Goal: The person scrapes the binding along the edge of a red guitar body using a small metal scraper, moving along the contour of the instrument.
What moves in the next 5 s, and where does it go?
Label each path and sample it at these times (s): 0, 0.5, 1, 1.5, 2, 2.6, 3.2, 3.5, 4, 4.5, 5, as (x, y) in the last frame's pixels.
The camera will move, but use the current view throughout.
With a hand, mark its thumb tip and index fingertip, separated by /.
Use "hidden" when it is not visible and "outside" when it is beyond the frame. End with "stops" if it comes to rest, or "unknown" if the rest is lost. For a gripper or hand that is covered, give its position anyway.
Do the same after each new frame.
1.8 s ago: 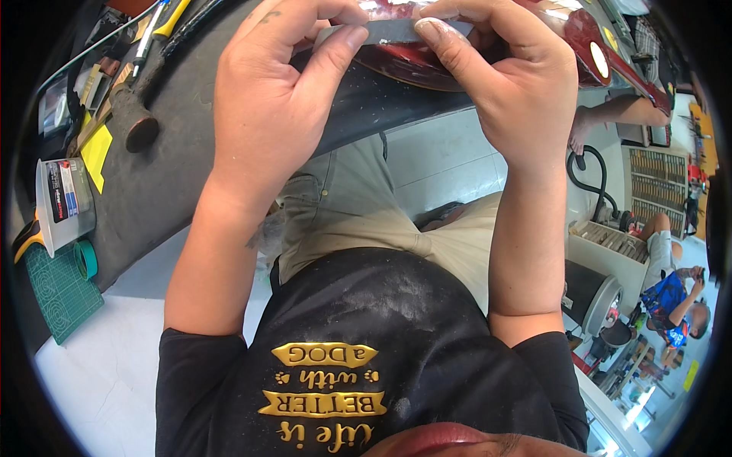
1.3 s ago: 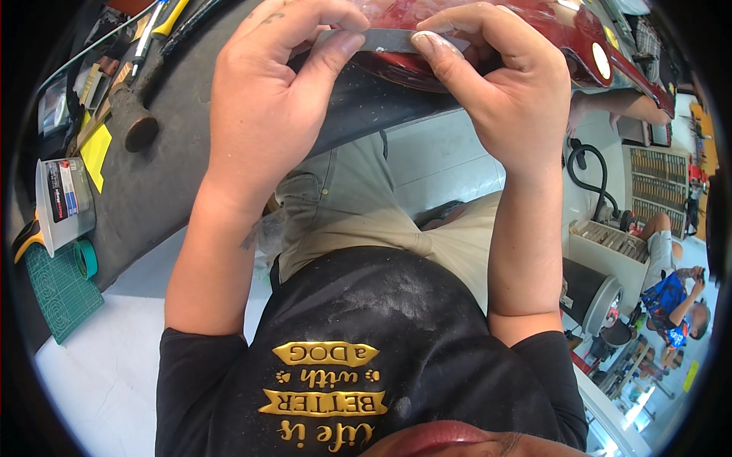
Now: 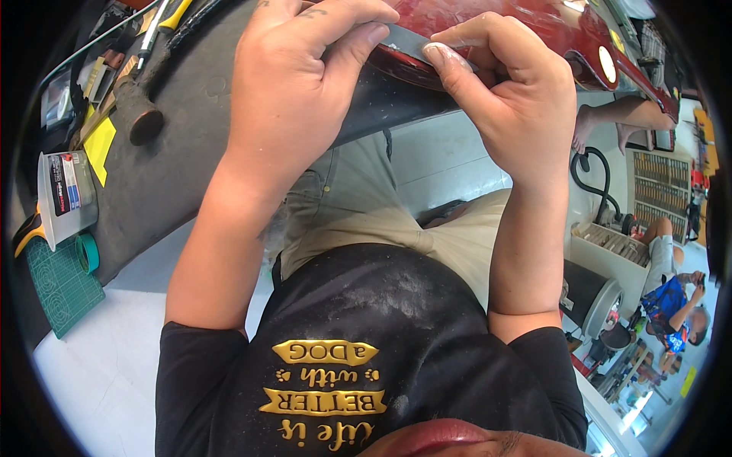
left hand: (378, 32)/(386, 17) (382, 28)/(392, 14) (385, 31)/(395, 17) (386, 32)/(395, 21) (381, 31)/(390, 19) (377, 33)/(390, 22) (379, 34)/(389, 24) (377, 38)/(384, 29) (376, 30)/(385, 19) (375, 34)/(384, 23) (372, 41)/(379, 33)

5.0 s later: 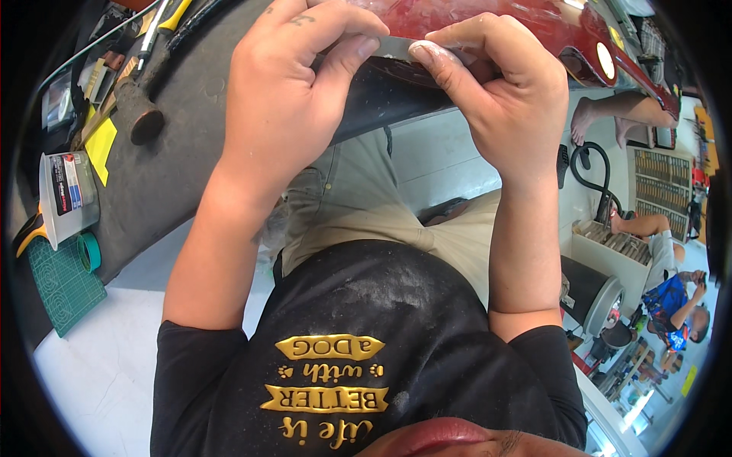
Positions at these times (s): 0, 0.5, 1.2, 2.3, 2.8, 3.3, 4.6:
left hand: (368, 39)/(374, 31) (360, 35)/(367, 24) (359, 35)/(366, 24) (366, 35)/(373, 25) (369, 30)/(377, 22) (376, 33)/(379, 25) (351, 45)/(361, 33)
right hand: (423, 49)/(438, 48) (418, 37)/(447, 36) (420, 32)/(449, 30) (425, 36)/(456, 42) (426, 35)/(461, 43) (424, 39)/(460, 47) (414, 49)/(444, 34)

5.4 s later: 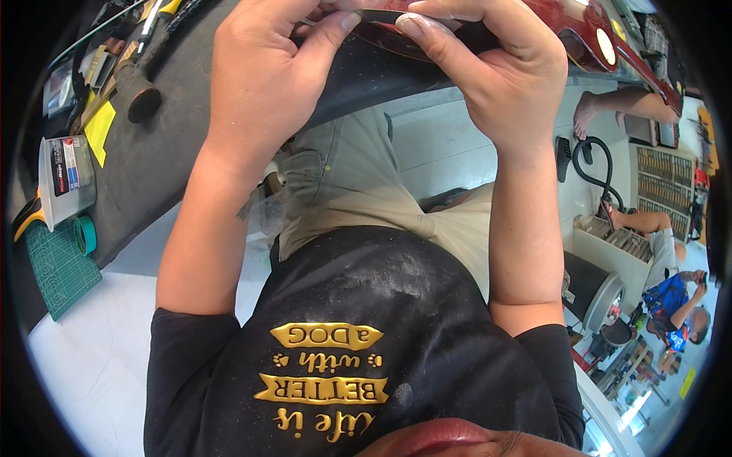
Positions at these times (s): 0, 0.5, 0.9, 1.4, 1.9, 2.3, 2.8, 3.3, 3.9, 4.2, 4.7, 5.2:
thin metal scraper blade: (381, 17) (386, 19) (386, 27) (389, 26) (388, 24) (384, 29) (387, 33) (405, 16) outside (536, 59) (524, 34) outside
left hand: (345, 19)/(348, 9) (351, 17)/(355, 8) (349, 20)/(356, 11) (357, 12)/(362, 6) (355, 13)/(365, 7) (352, 15)/(362, 7) (358, 16)/(365, 13) (318, 20)/outside outside outside (351, 17)/outside outside
right hand: (409, 25)/(427, 16) (415, 29)/(433, 26) (413, 37)/(432, 33) (414, 38)/(437, 35) (414, 38)/(436, 36) (412, 39)/(436, 41) (415, 44)/(445, 50) (447, 44)/(463, 43) (581, 38)/(582, 43) (556, 108)/(553, 108) (566, 74)/(554, 65) (491, 14)/(483, 9)

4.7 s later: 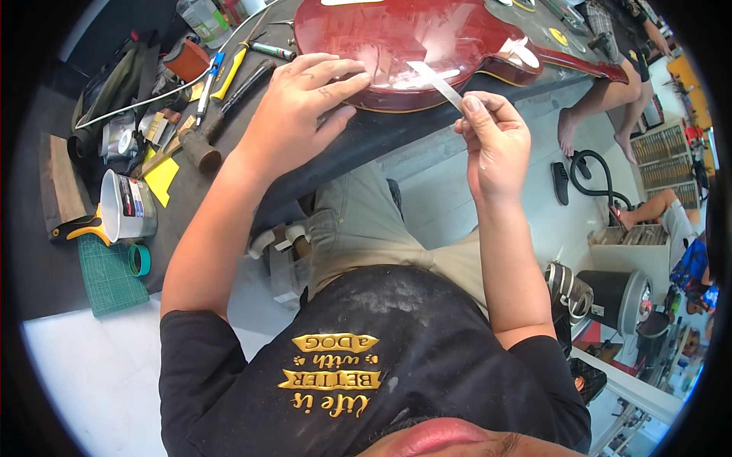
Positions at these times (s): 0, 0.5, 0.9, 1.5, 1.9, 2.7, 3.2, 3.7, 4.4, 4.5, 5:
thin metal scraper blade: (439, 86) (380, 81) (379, 84) (376, 92) (376, 94) (374, 101) (373, 103) (372, 99) (372, 101) stops
left hand: (340, 106)/(364, 80) (344, 57)/(356, 59) (356, 75)/(359, 68) (356, 83)/(355, 79) (355, 84)/(356, 80) (355, 92)/(354, 86) (353, 94)/(353, 88) (348, 91)/(356, 85) stops
right hand: (472, 99)/(467, 97) (412, 83)/(410, 81) (405, 93)/(406, 93) (396, 101)/(400, 95) (399, 102)/(399, 100) (397, 106)/(398, 103) (396, 106)/(398, 105) (397, 105)/(399, 103) (395, 108)/(399, 109) stops

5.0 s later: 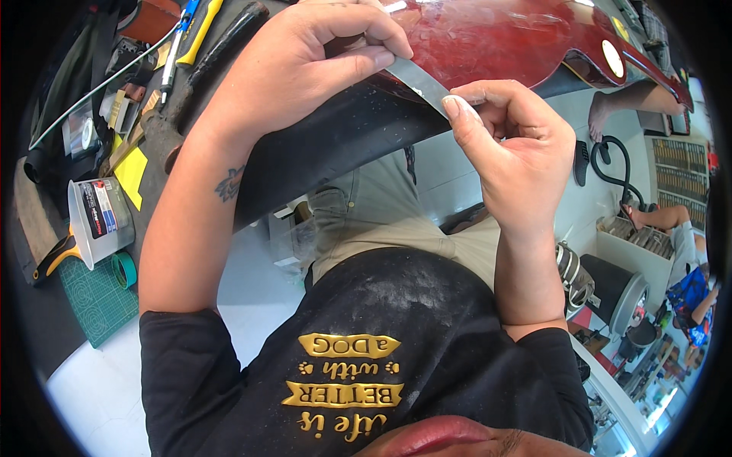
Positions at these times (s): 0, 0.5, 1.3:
left hand: (379, 60)/(400, 54) (368, 70)/(391, 63) (386, 58)/(394, 52)
right hand: (454, 102)/(458, 103) (450, 111)/(455, 111) (464, 85)/(466, 80)

